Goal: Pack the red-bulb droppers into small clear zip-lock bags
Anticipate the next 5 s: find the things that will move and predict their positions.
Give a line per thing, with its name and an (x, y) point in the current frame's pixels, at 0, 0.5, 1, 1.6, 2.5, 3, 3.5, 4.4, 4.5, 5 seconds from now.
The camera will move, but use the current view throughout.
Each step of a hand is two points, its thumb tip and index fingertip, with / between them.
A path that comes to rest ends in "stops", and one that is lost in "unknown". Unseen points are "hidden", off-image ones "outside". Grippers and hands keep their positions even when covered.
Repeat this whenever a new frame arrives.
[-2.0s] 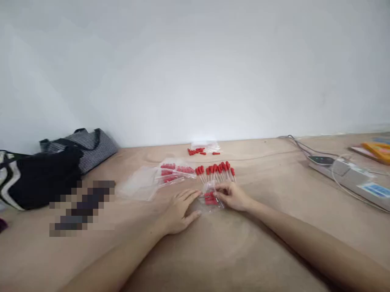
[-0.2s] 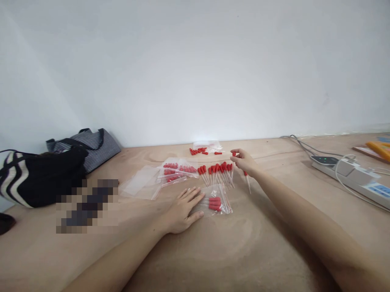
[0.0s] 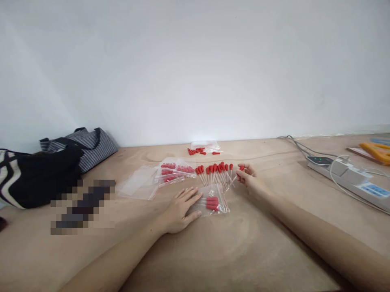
clear zip-lock bag: (210, 201) (209, 201) (207, 200) (208, 201) (208, 202) (208, 200) (203, 211) (201, 194) stops
red-bulb dropper: (239, 170) (219, 191) (208, 194) (210, 197) (210, 197) hidden hidden hidden hidden hidden
red-bulb dropper: (234, 173) (234, 173) (234, 173) (241, 170) (230, 184) (209, 192) (207, 200) hidden hidden hidden
right hand: (237, 169)/(239, 166) (225, 191)/(224, 187) (213, 192)/(214, 198) (240, 173)/(243, 168) (231, 182)/(235, 181) (217, 191)/(213, 193) (221, 195)/(216, 188) (215, 206)/(214, 209) (215, 208)/(211, 205) (218, 202)/(211, 199)

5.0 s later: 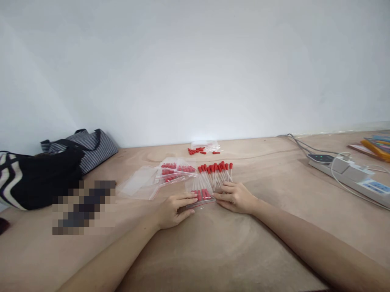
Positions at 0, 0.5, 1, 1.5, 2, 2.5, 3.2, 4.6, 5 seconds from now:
clear zip-lock bag: (200, 191) (198, 189) (198, 192) (199, 191) (200, 192) (198, 194) (207, 193) (244, 168) (244, 169)
clear zip-lock bag: hidden hidden hidden hidden hidden hidden hidden (182, 204) (182, 221)
left hand: (192, 212)/(200, 202) (194, 211)/(199, 200) (192, 202)/(195, 204) (191, 202)/(195, 204) (190, 205)/(193, 207) (194, 206)/(200, 206) (179, 209)/(183, 186) (205, 232)/(207, 208) (196, 208)/(197, 186)
right hand: (218, 201)/(212, 199) (216, 197)/(213, 196) (206, 201)/(205, 197) (198, 203)/(202, 206) (214, 198)/(214, 198) (209, 201)/(214, 202) (224, 198)/(216, 193) (227, 177)/(232, 180) (226, 173)/(228, 175)

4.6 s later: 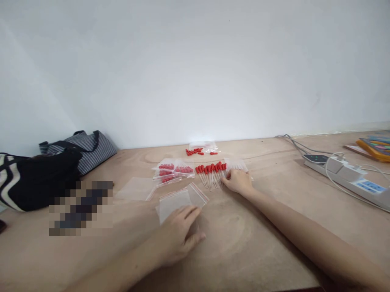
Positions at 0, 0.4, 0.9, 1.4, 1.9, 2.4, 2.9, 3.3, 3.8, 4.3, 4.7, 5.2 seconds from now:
clear zip-lock bag: (178, 204) (178, 222) (179, 203) (188, 209) (186, 209) (186, 208) (185, 207) (186, 206) (187, 206) (188, 206) (189, 207) (191, 210)
clear zip-lock bag: (186, 200) (186, 199) (149, 203) stops
red-bulb dropper: (225, 168) (224, 167) (225, 162) (231, 177) (219, 194) (220, 188) (219, 188) (219, 194) (219, 194) hidden hidden hidden
left hand: (200, 232)/(203, 209) (192, 209)/(194, 187) (163, 196)/(171, 186) (215, 235)/(210, 191) (213, 225)/(205, 186) (205, 228)/(200, 190) (200, 213)/(199, 194) (200, 213)/(200, 194) unknown
right hand: (223, 177)/(229, 181) (223, 174)/(225, 175) (225, 173)/(225, 170) (229, 176)/(228, 172) (220, 195)/(218, 208) (221, 192)/(215, 194) (222, 189)/(219, 188) (215, 210)/(206, 202) (213, 211)/(206, 205) (207, 201)/(208, 200) (210, 199)/(206, 203) (207, 200)/(211, 204)

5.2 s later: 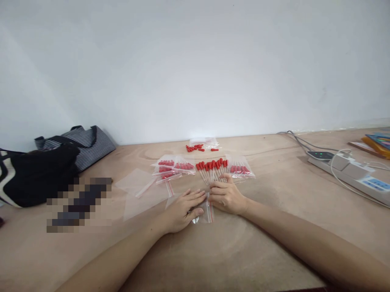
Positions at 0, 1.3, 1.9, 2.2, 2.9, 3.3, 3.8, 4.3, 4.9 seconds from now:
clear zip-lock bag: (191, 208) (189, 204) (192, 206) (190, 204) (190, 201) (190, 200) (191, 201) (194, 202) (196, 201)
red-bulb dropper: hidden hidden hidden hidden (218, 189) (236, 165) (218, 184) (200, 204) (202, 202)
left hand: (203, 210)/(208, 196) (202, 205)/(208, 193) (201, 224)/(204, 192) (200, 216)/(203, 191) (201, 209)/(202, 190) (201, 209)/(201, 190) (200, 208)/(200, 190) (205, 209)/(205, 190) (193, 213)/(197, 195)
right hand: (208, 198)/(211, 201) (209, 217)/(202, 205) (210, 223)/(202, 210) (210, 224)/(201, 209) (218, 190)/(218, 188) (232, 166)/(228, 165) (221, 182)/(224, 179) (207, 201)/(209, 199) (215, 163)/(217, 164)

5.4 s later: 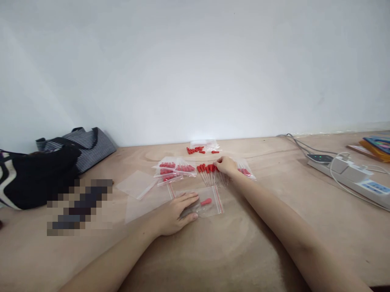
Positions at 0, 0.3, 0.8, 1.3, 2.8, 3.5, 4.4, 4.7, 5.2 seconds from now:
red-bulb dropper: (219, 162) (232, 166) (228, 183) (207, 201) stops
red-bulb dropper: hidden hidden hidden hidden (221, 185) (204, 198) stops
red-bulb dropper: hidden hidden hidden hidden hidden hidden (220, 162) (231, 164) (238, 180)
right hand: (215, 162)/(216, 165) (230, 158)/(231, 162) (230, 175)/(231, 180) (214, 206)/(214, 208) (224, 180)/(227, 180) (221, 174)/(220, 173) (215, 165)/(217, 168) (229, 157)/(228, 160) (240, 170)/(238, 176)

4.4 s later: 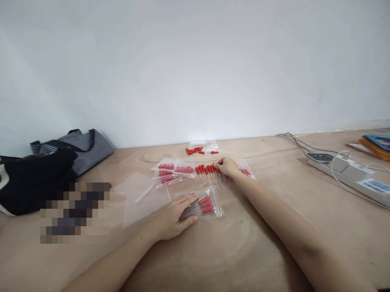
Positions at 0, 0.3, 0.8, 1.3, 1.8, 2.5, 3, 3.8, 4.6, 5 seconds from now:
red-bulb dropper: (220, 163) (231, 165) (238, 181) (224, 199) (213, 206) (205, 211) (209, 209) (206, 205) (206, 210) (209, 206)
right hand: (215, 166)/(217, 168) (229, 158)/(228, 160) (240, 171)/(238, 177) (228, 195)/(226, 194) (219, 207)/(219, 200) (211, 214)/(211, 211) (210, 226)/(214, 209) (213, 214)/(218, 207) (213, 211)/(217, 209) (214, 210)/(217, 214)

